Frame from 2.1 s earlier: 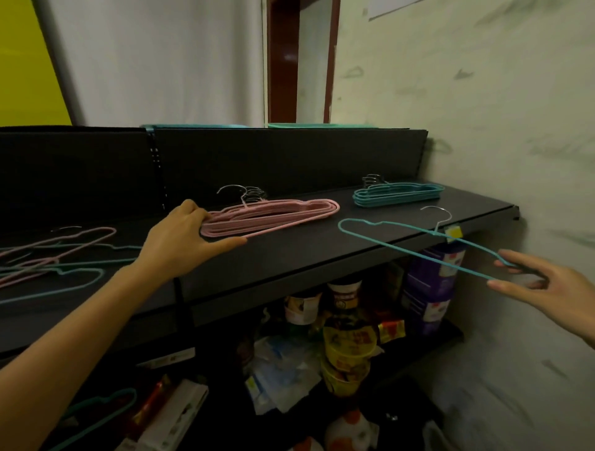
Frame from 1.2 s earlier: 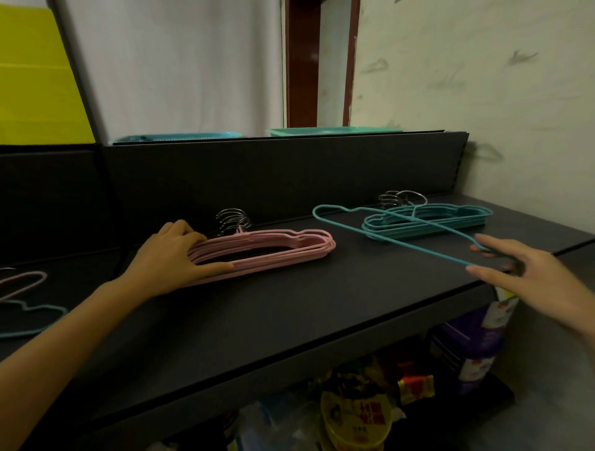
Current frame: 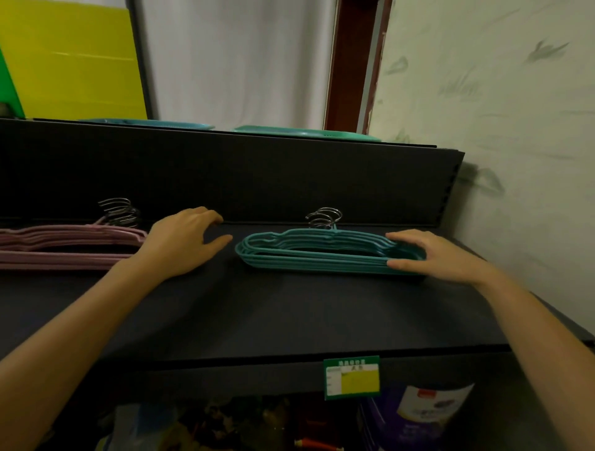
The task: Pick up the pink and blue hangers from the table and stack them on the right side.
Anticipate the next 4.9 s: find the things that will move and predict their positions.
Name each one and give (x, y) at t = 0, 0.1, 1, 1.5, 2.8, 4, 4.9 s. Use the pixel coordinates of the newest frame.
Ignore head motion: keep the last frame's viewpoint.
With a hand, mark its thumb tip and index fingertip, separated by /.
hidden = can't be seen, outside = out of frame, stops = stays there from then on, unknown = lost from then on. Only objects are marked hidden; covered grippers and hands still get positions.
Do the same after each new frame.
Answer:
left hand: (234, 231)/(227, 206) (228, 229)/(220, 204) outside outside outside outside outside
right hand: (385, 262)/(379, 233) (373, 254)/(368, 223) outside outside outside outside unknown

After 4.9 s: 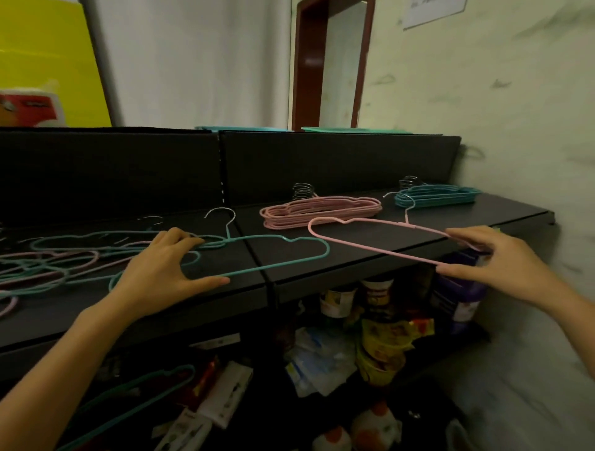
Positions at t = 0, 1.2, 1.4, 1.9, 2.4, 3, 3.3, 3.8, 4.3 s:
pink hanger: (400, 239) (312, 207) stops
blue-green hanger: (226, 257) (220, 224) (273, 208) (406, 180) (443, 188) (445, 189) (435, 189) stops
left hand: (234, 278)/(206, 233) (211, 254)/(195, 222) (279, 224)/(249, 204) (422, 186)/(380, 169) (453, 191)/(427, 175) (449, 189)/(423, 177) (418, 193)/(403, 184) (331, 230)/(308, 222) (173, 307)/(141, 296)
right hand: (444, 272)/(436, 228) (343, 210)/(337, 187) (350, 211)/(342, 185) (465, 206)/(452, 196) (527, 192)/(501, 192) (493, 200)/(478, 191) (456, 198)/(441, 189) (375, 216)/(355, 201) (241, 257)/(220, 238)

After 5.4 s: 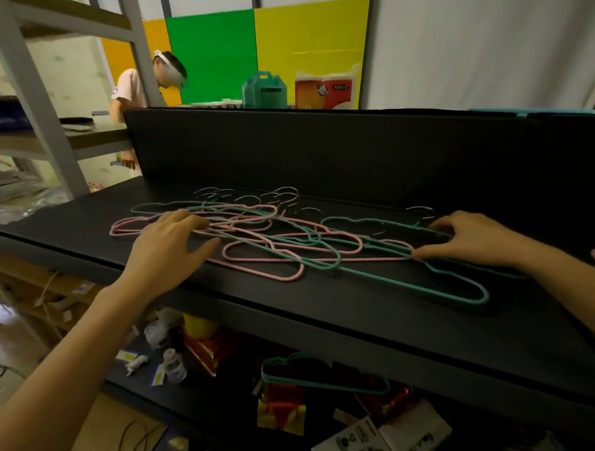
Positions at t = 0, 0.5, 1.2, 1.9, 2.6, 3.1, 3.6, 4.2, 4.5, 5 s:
blue-green hanger: (418, 242) (375, 204) (355, 242) outside hidden hidden outside outside outside outside
pink hanger: (205, 220) (202, 217) (195, 201) (460, 274) outside outside outside stops
left hand: (220, 237)/(211, 214) (183, 234)/(172, 207) (165, 219)/(177, 181) (435, 304)/(418, 237) outside outside outside outside outside outside
right hand: (406, 249)/(426, 229) (359, 225)/(407, 204) (328, 273)/(395, 237) unknown

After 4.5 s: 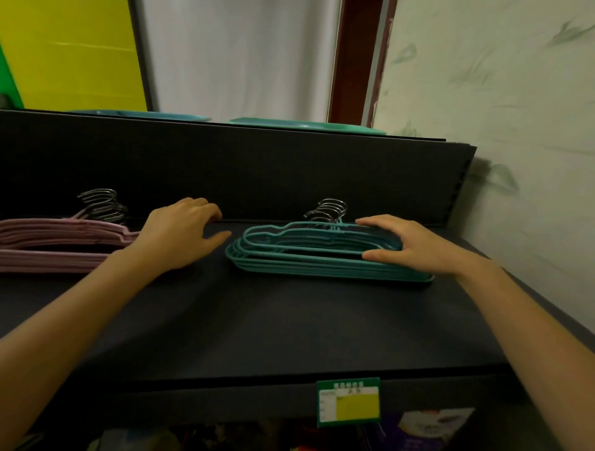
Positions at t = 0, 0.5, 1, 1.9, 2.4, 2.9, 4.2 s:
blue-green hanger: (333, 239) (320, 245) stops
left hand: (235, 227)/(227, 205) (208, 235)/(196, 210) outside unknown
right hand: (362, 254)/(350, 221) (336, 247)/(327, 212) (100, 279)/(86, 245) outside outside outside outside

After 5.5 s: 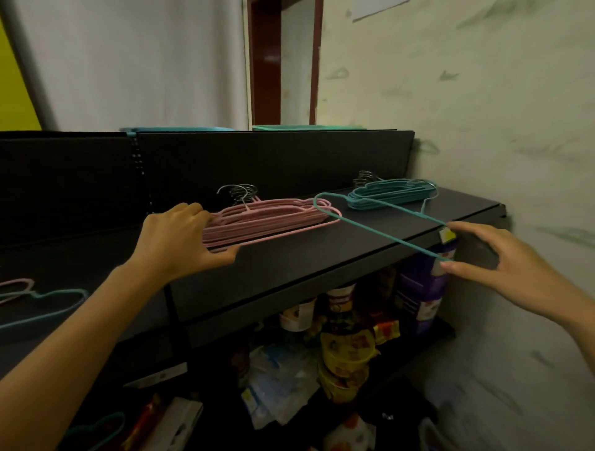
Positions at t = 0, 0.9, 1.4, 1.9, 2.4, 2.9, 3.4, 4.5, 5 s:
blue-green hanger: (404, 226) (380, 193) (395, 180) (391, 183) (384, 187) stops
pink hanger: (251, 226) (262, 212) (253, 212) stops
left hand: (241, 248)/(207, 225) (266, 206)/(232, 195) (324, 185)/(312, 176) (354, 184)/(340, 177) (348, 191)/(332, 182) (278, 247)/(247, 238) (69, 403)/(6, 386) outside outside
right hand: (446, 269)/(438, 222) (408, 208)/(397, 186) (422, 186)/(412, 172) (420, 186)/(405, 171) (395, 183)/(380, 174) (341, 217)/(320, 205) (204, 292)/(170, 278) outside outside

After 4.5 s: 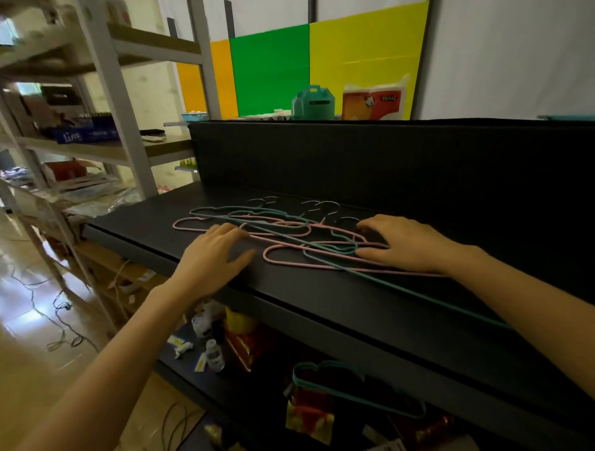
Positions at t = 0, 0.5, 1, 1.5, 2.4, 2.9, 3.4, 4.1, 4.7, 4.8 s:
pink hanger: (311, 234) (319, 240) (318, 242) (315, 241) (387, 248) outside hidden outside outside outside
blue-green hanger: (284, 232) (268, 224) (276, 224) (281, 225) (295, 203) (529, 291) outside outside outside outside
left hand: (256, 248)/(253, 228) (245, 224)/(239, 200) (226, 223)/(248, 199) (237, 220)/(245, 201) (277, 214)/(297, 185) (576, 353)/(526, 251) outside outside outside unknown
right hand: (351, 250)/(351, 219) (328, 245)/(346, 217) (319, 251)/(348, 222) (320, 252)/(350, 225) (402, 281)/(472, 246) unknown

